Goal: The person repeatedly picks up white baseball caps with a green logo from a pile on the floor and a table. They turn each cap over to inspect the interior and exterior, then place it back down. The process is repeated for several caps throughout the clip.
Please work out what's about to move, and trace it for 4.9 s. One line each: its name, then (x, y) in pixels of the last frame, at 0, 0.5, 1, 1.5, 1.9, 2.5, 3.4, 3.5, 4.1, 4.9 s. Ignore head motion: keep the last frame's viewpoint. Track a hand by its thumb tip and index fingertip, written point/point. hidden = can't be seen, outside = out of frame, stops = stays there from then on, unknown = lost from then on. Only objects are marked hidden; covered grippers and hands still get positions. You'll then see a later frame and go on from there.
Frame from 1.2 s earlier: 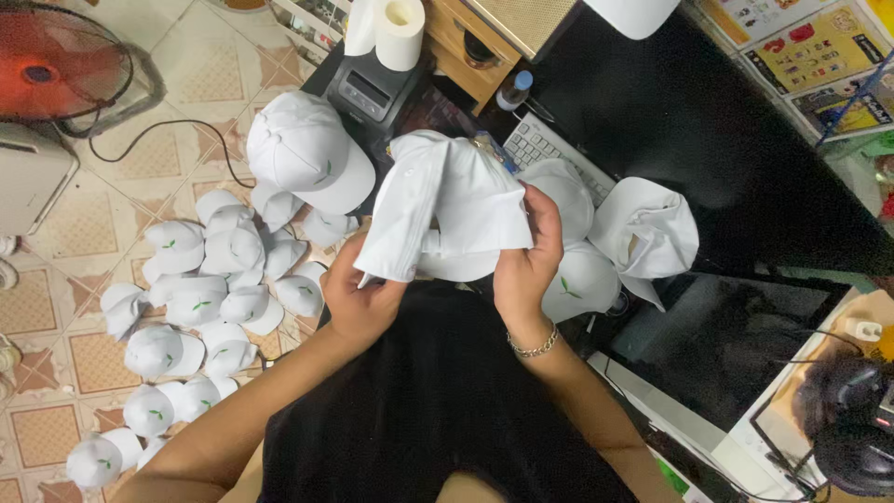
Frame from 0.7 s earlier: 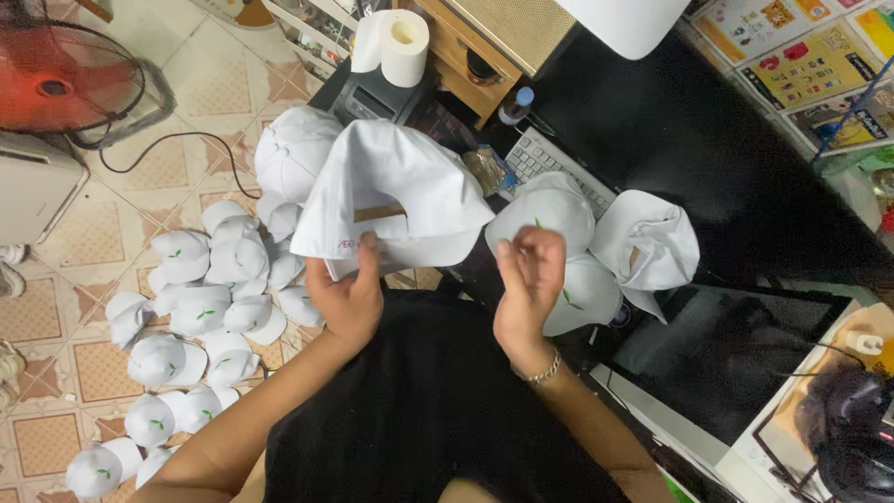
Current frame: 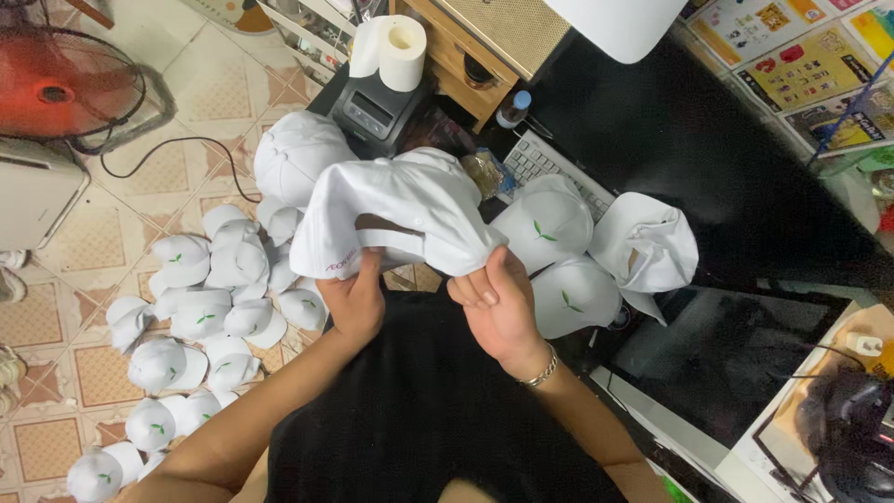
white cap with green logo: (398, 217) (387, 223) (437, 204) (416, 237) (425, 294) (426, 292) (427, 241) (436, 234) (435, 211) (427, 200)
white cap with green logo: (574, 296) (574, 296) (574, 296) (574, 296) (574, 296) (574, 296) (574, 296) (574, 296) (574, 296) (565, 268)
left hand: (374, 246)/(345, 212) (385, 253)/(393, 228) (357, 239)/(360, 223) (375, 235)/(391, 212) (376, 271)/(390, 220) (345, 224)/(384, 222) (339, 234)/(363, 229) (348, 231)/(377, 226) (446, 241)/(429, 217) (407, 235)/(399, 232)
right hand: (507, 246)/(489, 281) (448, 288)/(506, 253) (461, 272)/(456, 256) (402, 371)/(404, 327) (518, 240)/(476, 230) (508, 258)/(460, 246) (483, 293)/(456, 263) (492, 286)/(462, 256) (440, 325)/(498, 248) (571, 301)/(566, 292)

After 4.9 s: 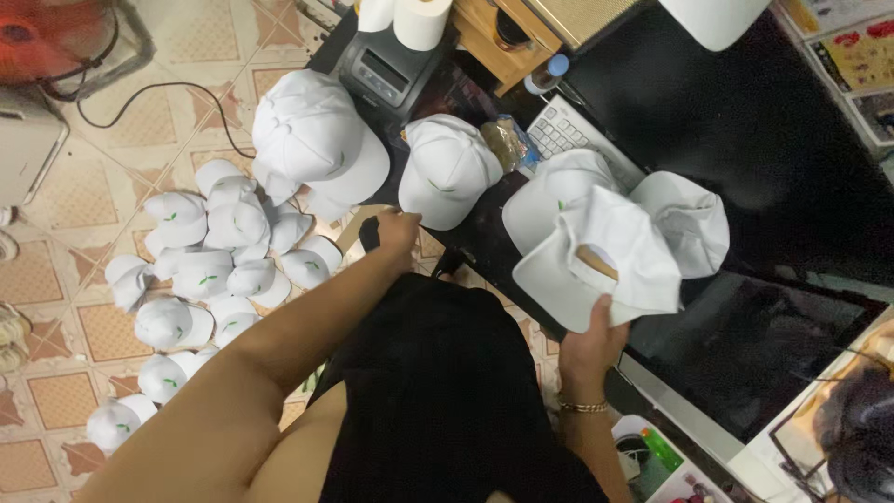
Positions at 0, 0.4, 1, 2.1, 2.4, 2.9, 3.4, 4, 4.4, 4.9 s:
white cap with green logo: (444, 173) (447, 166) (424, 190) (469, 267) (476, 268) (491, 272) (473, 249) (433, 194) (432, 172) (439, 162)
white cap with green logo: (436, 131) (489, 142) (488, 222) (525, 315) (533, 318) hidden hidden hidden hidden hidden
white cap with green logo: (601, 261) (627, 294) (606, 289) (538, 285) (542, 284) hidden hidden hidden hidden hidden
white cap with green logo: (553, 193) (553, 193) (553, 193) (553, 193) (553, 193) (553, 193) (553, 193) (553, 193) (574, 192) (562, 195)
left hand: (422, 212)/(414, 208) (421, 188)/(415, 193) (427, 252)/(414, 245) (457, 256)/(489, 267) (456, 255)/(488, 256) (436, 250)/(405, 209) (426, 237)/(409, 218) (398, 205)/(395, 200) (401, 189)/(397, 186) (427, 211)/(391, 220)
right hand: (605, 297)/(598, 284) (630, 323)/(629, 301) (628, 281)/(604, 257) (520, 252)/(520, 212) (522, 264)/(521, 220) (643, 287)/(556, 241) (519, 297)/(519, 236) (441, 185)/(464, 149) (564, 180)/(592, 165) (579, 187)/(604, 172)

